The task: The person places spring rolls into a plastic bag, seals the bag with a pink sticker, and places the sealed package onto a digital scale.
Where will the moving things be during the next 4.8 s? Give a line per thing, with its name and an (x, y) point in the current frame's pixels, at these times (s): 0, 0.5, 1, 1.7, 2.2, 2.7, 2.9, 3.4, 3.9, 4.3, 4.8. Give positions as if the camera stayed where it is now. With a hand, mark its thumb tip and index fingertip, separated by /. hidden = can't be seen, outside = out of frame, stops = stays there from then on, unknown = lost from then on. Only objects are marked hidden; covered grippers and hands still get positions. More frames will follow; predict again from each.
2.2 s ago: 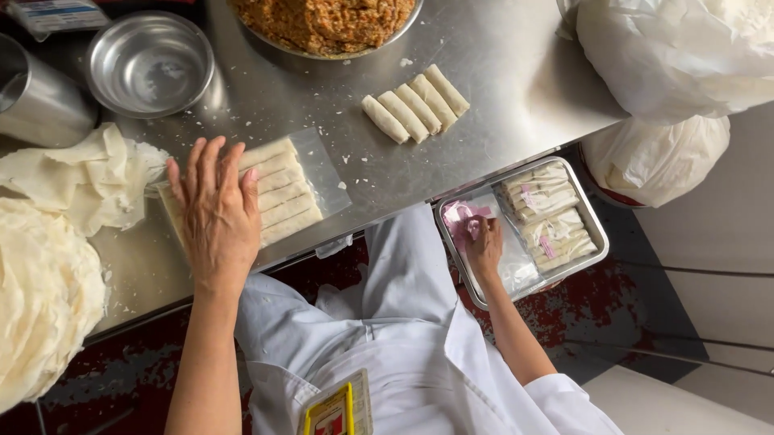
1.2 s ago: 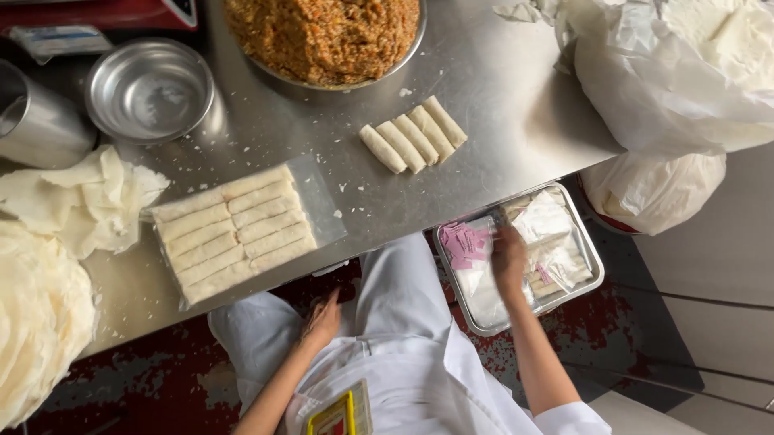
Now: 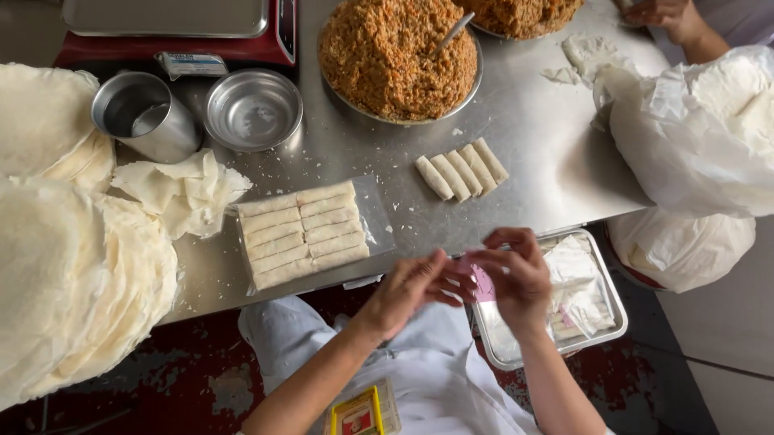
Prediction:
clear bag of spring rolls: (305, 233) (305, 233) (305, 233) (305, 236) (303, 234) (310, 234) (308, 232) (304, 234) (318, 271) (330, 254) outside
pink label: (464, 262) (379, 235) (393, 212) (313, 222) (288, 220) (295, 216) (291, 215) (290, 212) (317, 259) (329, 238) outside
left hand: (442, 257)/(471, 277) (374, 249)/(374, 252) (376, 198)/(375, 209) (271, 229)/(275, 215) (274, 228)/(281, 208) (285, 237)/(288, 209) (287, 238)/(292, 206) (337, 276)/(331, 227) (321, 284)/(328, 265) (351, 261)/(328, 241) (300, 241)/(276, 210)
right hand: (477, 261)/(472, 264) (385, 244)/(383, 232) (395, 214)/(405, 181) (323, 223)/(327, 154) (327, 214)/(298, 166) (343, 215)/(321, 170) (334, 220)/(309, 172) (392, 238)/(387, 198) (374, 334)/(376, 320) (388, 261)/(386, 283) outside

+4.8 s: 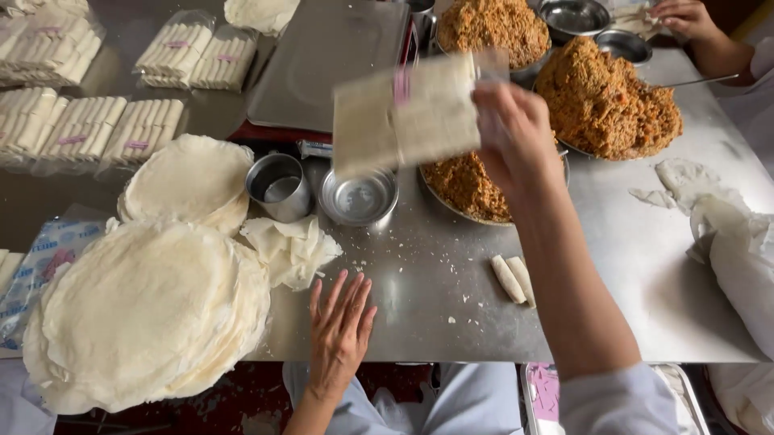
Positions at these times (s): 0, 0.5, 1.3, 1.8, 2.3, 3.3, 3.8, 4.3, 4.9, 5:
clear bag of spring rolls: (409, 112) (351, 75) (353, 77) (354, 78) (377, 90) (411, 309) (406, 305) (468, 415) (625, 424) (572, 415)
pink label: (402, 83) (357, 60) (361, 63) (362, 64) (380, 132) (424, 299) (422, 296) outside outside (599, 434)
left hand: (381, 311)/(368, 282) (372, 300)/(360, 268) (378, 299)/(365, 271) (378, 299)/(366, 270) (375, 303)/(366, 277) (458, 398)/(468, 366) (416, 379)/(438, 365) outside (551, 418)/(551, 405) (567, 414)/(568, 410)
right hand: (484, 91)/(473, 103) (394, 65)/(404, 78) (413, 54)/(408, 81) (406, 54)/(408, 83) (403, 82)/(409, 99) (558, 402)/(543, 402) (413, 314)/(425, 268) outside/(494, 407) outside outside

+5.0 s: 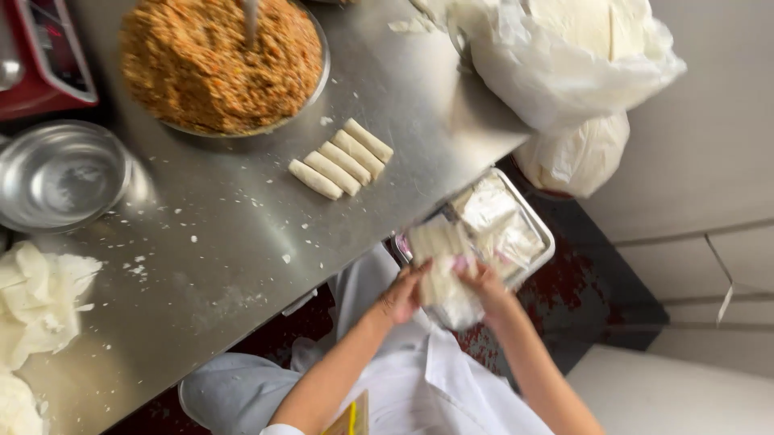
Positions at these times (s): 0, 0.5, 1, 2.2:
clear bag of spring rolls: (441, 260) (322, 339) (294, 375) (517, 244)
pink label: (461, 262) (334, 330) (311, 369) hidden
empty clear plastic bag: (493, 211) (492, 221) (264, 249) (229, 264)
left hand: (431, 264)/(435, 258) (316, 346)/(307, 332) (300, 381)/(311, 356) (337, 346)/(337, 315)
right hand: (463, 272)/(463, 263) (491, 228)/(493, 222) (277, 273)/(268, 267) (522, 243)/(536, 240)

